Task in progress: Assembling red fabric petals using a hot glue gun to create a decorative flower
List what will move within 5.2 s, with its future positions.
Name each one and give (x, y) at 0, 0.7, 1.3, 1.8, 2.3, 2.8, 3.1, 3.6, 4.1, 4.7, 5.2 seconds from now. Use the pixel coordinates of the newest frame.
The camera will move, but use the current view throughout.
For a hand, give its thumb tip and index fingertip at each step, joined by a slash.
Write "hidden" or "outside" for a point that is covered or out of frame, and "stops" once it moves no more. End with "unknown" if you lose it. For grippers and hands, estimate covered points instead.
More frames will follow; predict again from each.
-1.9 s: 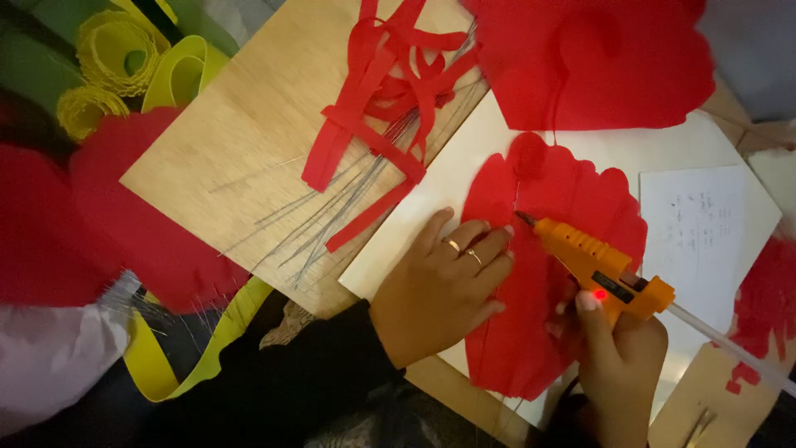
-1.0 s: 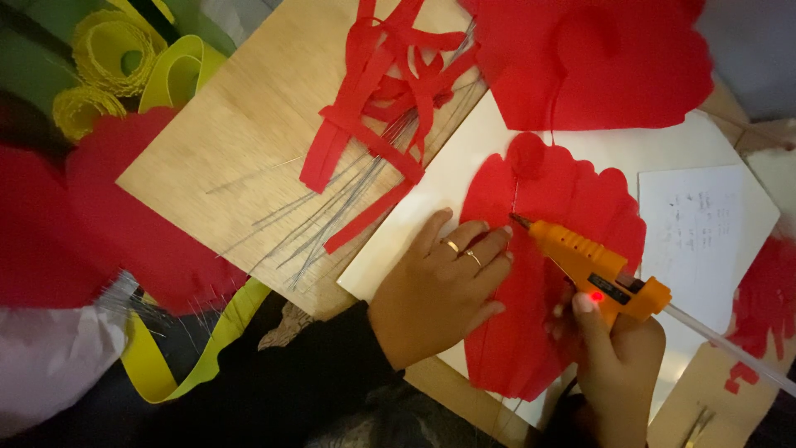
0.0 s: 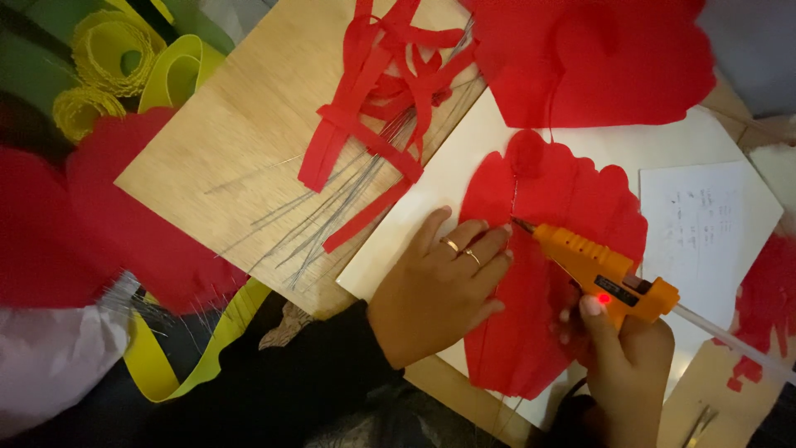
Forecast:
orange hot glue gun: (603, 275) (626, 267) (693, 271) (696, 264) stops
narrow red fabric strip: (544, 106) (544, 106) (544, 106) (534, 119) (542, 222) (534, 280) (536, 283) (527, 279) (513, 280) (510, 291) (510, 282)
left hand: (502, 303)/(509, 253) (502, 307)/(509, 258) (495, 319)/(510, 258) (492, 321)/(509, 260) (491, 318)/(506, 259) (491, 319)/(500, 264) (498, 316)/(505, 259) (496, 317)/(504, 261) (497, 312)/(501, 261) (491, 317)/(508, 255) (491, 318)/(506, 254)
right hand: (590, 296)/(573, 314) (618, 293)/(583, 291) (715, 269)/(711, 341) (539, 148)/(542, 154) (525, 241)/(541, 227) (522, 300)/(537, 295) (549, 316)/(536, 295) (541, 317)/(523, 296) (514, 315)/(505, 290) (590, 277)/(559, 246) (516, 227)/(522, 206)

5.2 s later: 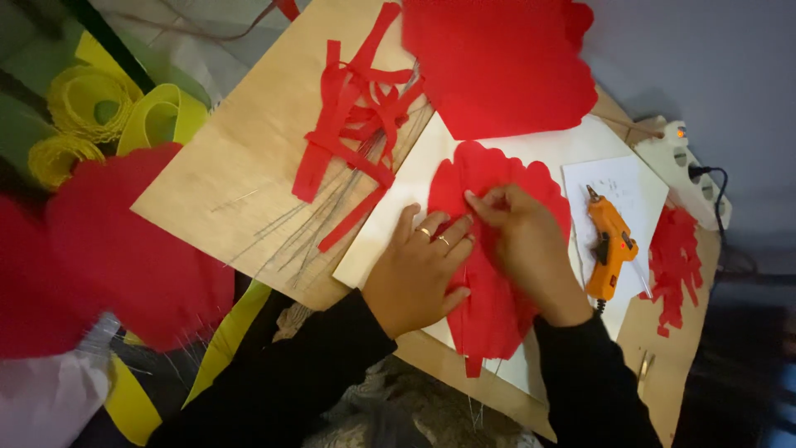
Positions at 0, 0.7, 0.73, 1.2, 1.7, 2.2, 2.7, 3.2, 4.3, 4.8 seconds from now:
narrow red fabric strip: (476, 261) (476, 261) (476, 261) (476, 261) (476, 261) (476, 261) (476, 261) (475, 269) (467, 147) (467, 147)
left hand: (465, 293)/(470, 239) (467, 292)/(473, 242) (467, 292)/(472, 243) (467, 294)/(473, 251) (447, 233)/(461, 207) (446, 213)/(472, 179) (440, 222)/(468, 208) (445, 248)/(474, 221) (450, 236)/(484, 215) (475, 262)/(484, 210)
right hand: (474, 217)/(476, 201) (480, 188)/(465, 177) (479, 191)/(463, 176) (480, 173)/(474, 174) (516, 244)/(477, 201) (485, 245)/(466, 208) (492, 304)/(466, 261) (475, 296)/(472, 287) (535, 275)/(525, 265) (602, 270)/(614, 275)

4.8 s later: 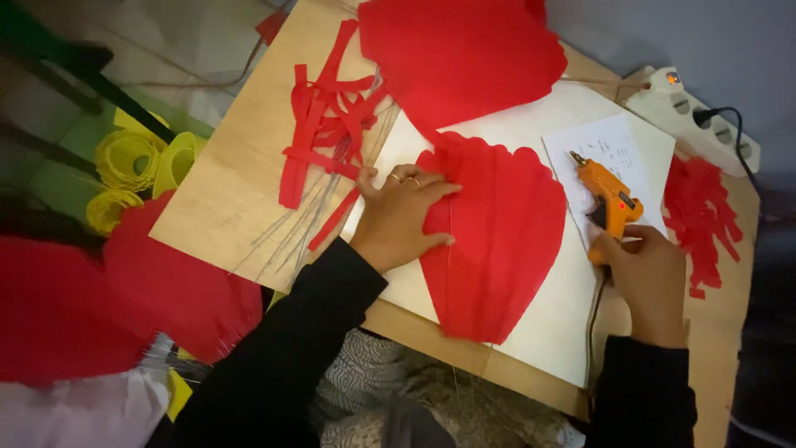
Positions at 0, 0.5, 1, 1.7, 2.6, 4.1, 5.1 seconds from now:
orange hot glue gun: (612, 199) (646, 206) (549, 245) (523, 246) (519, 243) (524, 247) (526, 249)
left hand: (456, 240)/(458, 189) (454, 246)/(457, 189) (455, 253)/(456, 182) (455, 254)/(451, 180) (455, 256)/(451, 179) stops
right hand: (594, 230)/(615, 235) (636, 243)/(619, 235) (520, 282)/(523, 256) (505, 268)/(499, 269) (502, 266)/(489, 280) (506, 269)/(503, 275) (506, 270)/(504, 273)

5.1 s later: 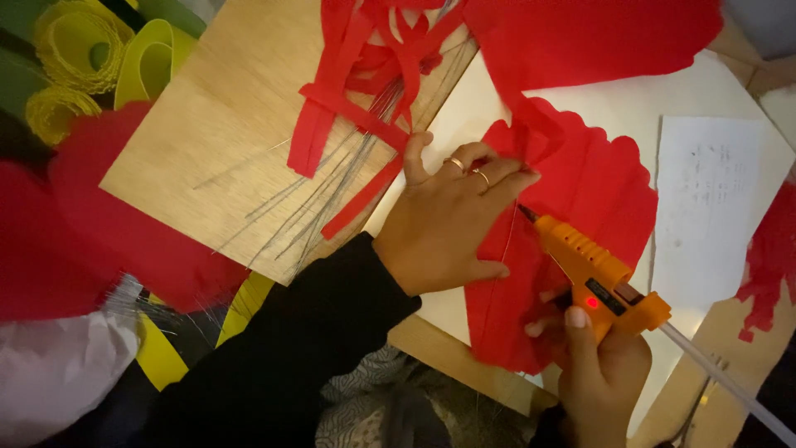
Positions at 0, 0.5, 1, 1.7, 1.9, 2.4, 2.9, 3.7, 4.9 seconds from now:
right hand: (575, 307)/(564, 301) (574, 302)/(547, 315) (573, 303)/(561, 303) (574, 307)/(559, 308) (575, 305)/(556, 309) (575, 306)/(556, 307) (576, 304)/(560, 308) (575, 303)/(551, 318) (574, 303)/(547, 315)

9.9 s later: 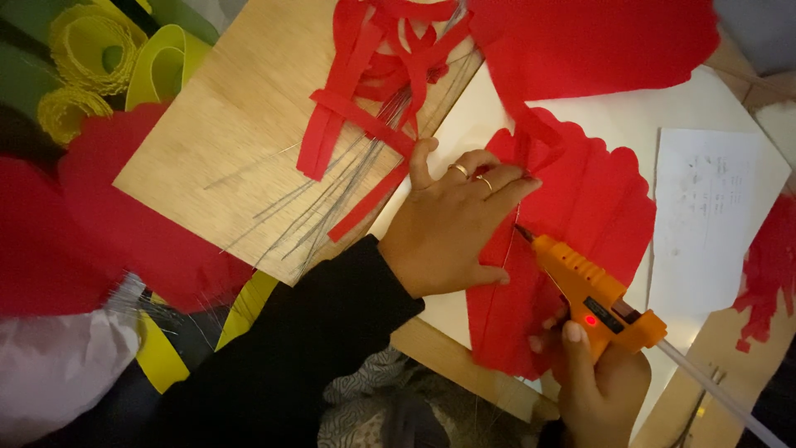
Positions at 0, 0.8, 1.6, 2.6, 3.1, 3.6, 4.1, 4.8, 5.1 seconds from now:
orange hot glue gun: (595, 296) (597, 298) (598, 299) (593, 304) (598, 307) (598, 309) (596, 313) (592, 316) (595, 320)
right hand: (576, 322)/(563, 319) (577, 322)/(563, 326) (579, 324)/(560, 330) (575, 329)/(559, 333) (578, 330)/(565, 331) (579, 333)/(564, 334) (575, 338)/(561, 339) (576, 346)/(562, 351) (580, 348)/(561, 355)

